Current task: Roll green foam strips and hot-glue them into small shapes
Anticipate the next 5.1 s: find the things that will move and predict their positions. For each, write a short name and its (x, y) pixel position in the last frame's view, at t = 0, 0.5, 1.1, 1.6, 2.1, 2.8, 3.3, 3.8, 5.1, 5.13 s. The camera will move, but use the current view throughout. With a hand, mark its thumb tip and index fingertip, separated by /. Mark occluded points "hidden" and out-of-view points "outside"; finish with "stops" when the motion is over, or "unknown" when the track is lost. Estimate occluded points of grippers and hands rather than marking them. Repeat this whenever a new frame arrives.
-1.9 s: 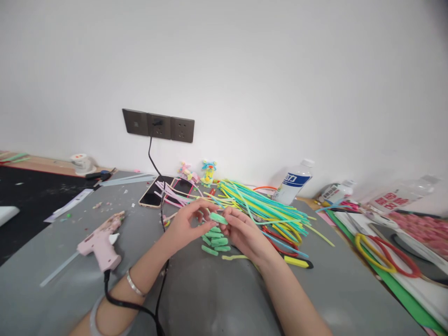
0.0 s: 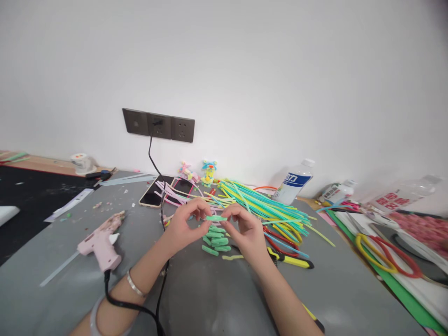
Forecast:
right hand: (222, 218)/(222, 219) (222, 219)/(223, 218) (221, 222)/(223, 221) (223, 219)/(225, 218) (223, 218)/(223, 216) (221, 218)/(223, 206) (222, 218)/(224, 217) (221, 223)/(223, 223) (215, 226)/(217, 220) (215, 226)/(217, 219)

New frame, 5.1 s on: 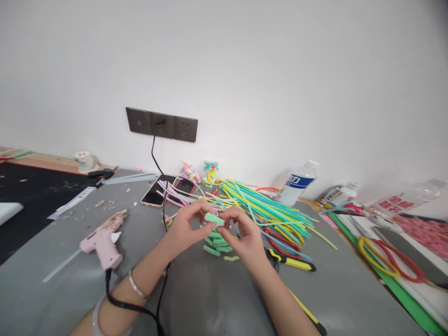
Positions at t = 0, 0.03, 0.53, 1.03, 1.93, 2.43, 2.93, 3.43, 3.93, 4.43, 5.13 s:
rolled green strip: (214, 219) (214, 219) (210, 213) (210, 209) (208, 207) (207, 207) (206, 207) (205, 207) (204, 205) (203, 204) (201, 202)
pink hot glue gun: (104, 241) (104, 241) (104, 241) (104, 241) (219, 191) (249, 215) (243, 220) (243, 219) (245, 218) stops
left hand: (214, 222)/(213, 220) (213, 222)/(212, 220) (211, 216)/(209, 213) (209, 214)/(208, 210) unknown
right hand: (217, 226)/(219, 220) (217, 226)/(219, 219) (227, 240)/(238, 218) (93, 285)/(114, 248) (213, 207)/(207, 199) (253, 222)/(236, 223) (245, 227)/(232, 233) (243, 229)/(233, 236) (242, 228)/(231, 233) (243, 227)/(232, 233) (243, 227)/(235, 235)

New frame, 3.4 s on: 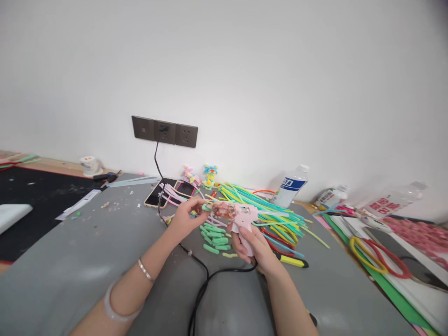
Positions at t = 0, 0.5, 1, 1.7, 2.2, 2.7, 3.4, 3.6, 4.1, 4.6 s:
left hand: (208, 212)/(208, 208) (206, 211)/(206, 207) (205, 209)/(205, 206) (205, 206)/(203, 206) (204, 204)/(202, 205) (205, 207)/(205, 206) (203, 205)/(202, 204) (204, 206)/(203, 206) (206, 212)/(207, 208) (207, 213)/(208, 209)

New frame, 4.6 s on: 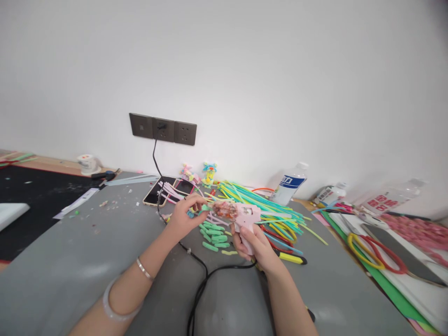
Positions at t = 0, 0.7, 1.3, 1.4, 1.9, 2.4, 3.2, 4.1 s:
pink hot glue gun: (243, 217) (245, 216) (245, 215) (245, 215) (257, 209) (98, 206) (98, 241) (98, 241)
right hand: (240, 227)/(232, 235) (241, 226)/(234, 233) (241, 224)/(234, 232) (241, 224)/(234, 231) (261, 216)/(246, 225) (105, 247)/(125, 191) (162, 259)/(164, 262) (229, 207)/(229, 202)

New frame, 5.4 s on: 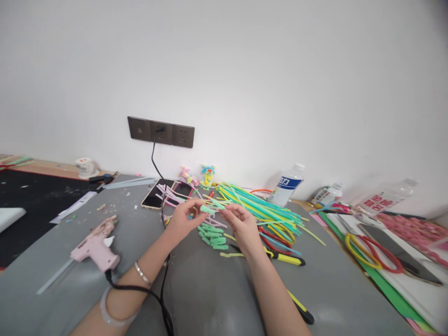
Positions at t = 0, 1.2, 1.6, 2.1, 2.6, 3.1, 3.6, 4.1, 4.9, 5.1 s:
right hand: (224, 210)/(225, 209) (218, 212)/(218, 215) (217, 213)/(217, 216) (220, 213)/(219, 218) stops

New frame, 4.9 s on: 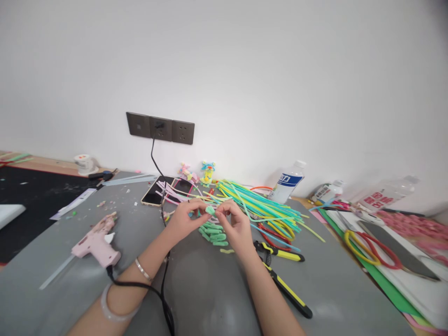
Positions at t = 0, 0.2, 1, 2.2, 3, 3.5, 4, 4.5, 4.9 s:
left hand: (210, 213)/(210, 216) (209, 214)/(210, 216) (208, 211)/(208, 212) (208, 210)/(210, 211) (209, 211)/(213, 208) (208, 210)/(208, 207) stops

